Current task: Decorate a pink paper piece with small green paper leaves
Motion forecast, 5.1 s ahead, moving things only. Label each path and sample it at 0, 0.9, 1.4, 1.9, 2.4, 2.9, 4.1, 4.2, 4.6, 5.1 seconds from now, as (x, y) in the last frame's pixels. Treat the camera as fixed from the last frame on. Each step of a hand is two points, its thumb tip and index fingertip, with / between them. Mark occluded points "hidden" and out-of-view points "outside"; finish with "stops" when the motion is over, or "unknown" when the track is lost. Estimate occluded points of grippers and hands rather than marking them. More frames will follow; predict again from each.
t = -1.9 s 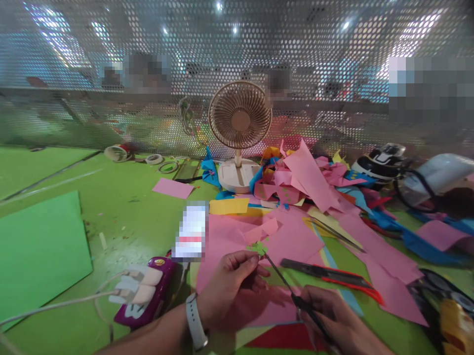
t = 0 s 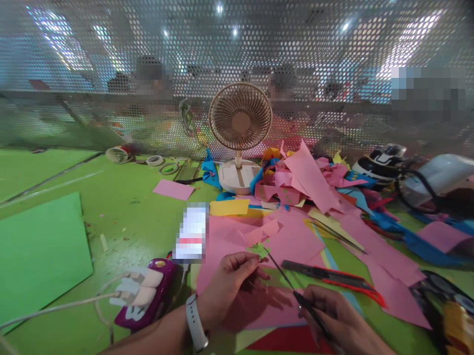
right hand: (297, 304)/(306, 318) (297, 305)/(305, 318) (298, 307)/(304, 323) (295, 316)/(304, 326) stops

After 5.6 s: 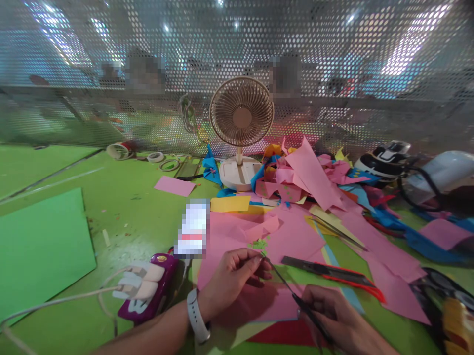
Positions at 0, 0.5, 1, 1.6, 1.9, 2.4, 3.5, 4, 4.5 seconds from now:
black-handled scissors: (297, 299) (297, 298) (297, 297) (313, 269) (327, 250) (319, 240) (318, 233) (317, 233) (315, 230)
left hand: (263, 257)/(269, 266) (260, 256)/(267, 265) (261, 257)/(267, 266) (260, 251)/(260, 270) (260, 252)/(259, 261) (265, 262)/(264, 266) (252, 232)/(249, 220) unknown
right hand: (295, 306)/(307, 319) (293, 305)/(307, 318) (293, 305)/(308, 317) (312, 281)/(314, 288) (330, 263)/(324, 256) (330, 255)/(328, 251) (327, 247)/(328, 245) (325, 248)/(325, 241) (321, 245)/(320, 236)

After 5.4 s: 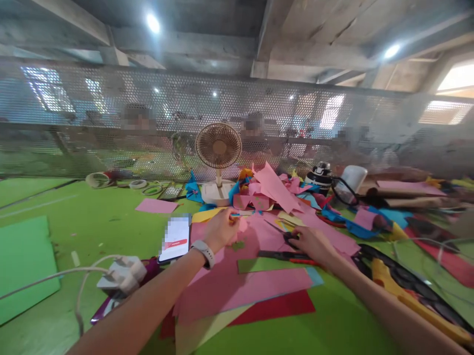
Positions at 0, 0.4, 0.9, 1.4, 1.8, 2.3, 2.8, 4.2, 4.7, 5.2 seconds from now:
small folded pink paper strip: (241, 227) (240, 227) (249, 217) (269, 226) (279, 245) (280, 237) (273, 237) (255, 230) (247, 223) (248, 218)
red and black utility knife: (290, 256) (290, 256) (290, 256) (290, 256) (290, 256) (290, 256) (290, 256) (290, 256) (291, 247) (297, 228)
left hand: (239, 220)/(237, 217) (235, 228)/(232, 231) (246, 221)/(246, 224) (263, 235)/(267, 239) (274, 249)/(274, 251) (265, 242)/(263, 246) (253, 229)/(249, 220) (242, 222)/(236, 220) (236, 217)/(231, 217) (240, 221)/(235, 221)
right hand: (291, 240)/(293, 240) (293, 237)/(294, 239) (292, 233)/(293, 238) (289, 235)/(279, 233) (290, 234)/(287, 232) (293, 227)/(293, 227) (292, 231)/(294, 230) (287, 247)/(283, 238) (296, 256)/(295, 251) (306, 242)/(303, 234)

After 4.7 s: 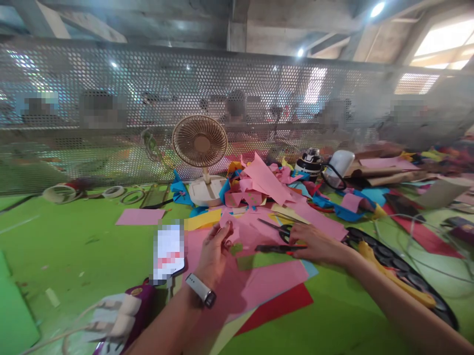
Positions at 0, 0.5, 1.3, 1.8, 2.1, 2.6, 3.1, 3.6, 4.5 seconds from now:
small folded pink paper strip: (243, 229) (244, 223) (236, 213) (242, 218) stops
red and black utility knife: (289, 249) (295, 236) (312, 245) stops
yellow hot glue gun: (376, 261) (376, 261) (379, 269) (373, 233) (290, 221) (271, 227) (270, 227) stops
left hand: (231, 226)/(226, 225) (236, 231)/(230, 229) (226, 222)/(225, 221) (234, 229)/(236, 227) (234, 230)/(240, 232) stops
right hand: (294, 254)/(292, 248) (302, 238)/(298, 230) (393, 283)/(379, 268) (374, 246)/(363, 233) (282, 240)/(279, 231) (260, 243)/(261, 240) (260, 246)/(262, 242) (260, 245)/(258, 237) (260, 245)/(256, 234)

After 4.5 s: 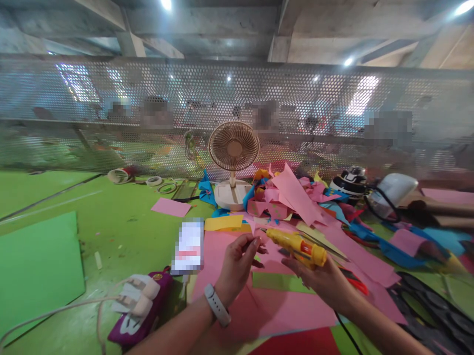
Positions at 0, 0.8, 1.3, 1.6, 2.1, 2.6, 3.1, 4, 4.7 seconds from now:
small folded pink paper strip: (267, 228) (267, 228) (268, 228) (265, 228) (262, 225) (258, 222) (256, 221) (261, 224) (256, 221)
yellow hot glue gun: (299, 247) (299, 247) (300, 247) (315, 246) (419, 306) (427, 328) stops
metal tweezers: (321, 242) (321, 242) (321, 242) (321, 242) (321, 242) (321, 242) (321, 242) (315, 238) (300, 234)
left hand: (260, 241)/(264, 244) (261, 242)/(263, 246) (260, 241)/(263, 245) (258, 238)/(261, 243) (251, 230)/(252, 232) (246, 228)/(250, 230) (247, 228)/(250, 230) (250, 230)/(251, 231) (245, 228)/(248, 229)
right hand: (283, 263)/(280, 249) (284, 262)/(280, 249) (284, 261)/(280, 251) (294, 257)/(292, 251) (410, 313)/(409, 294) unknown

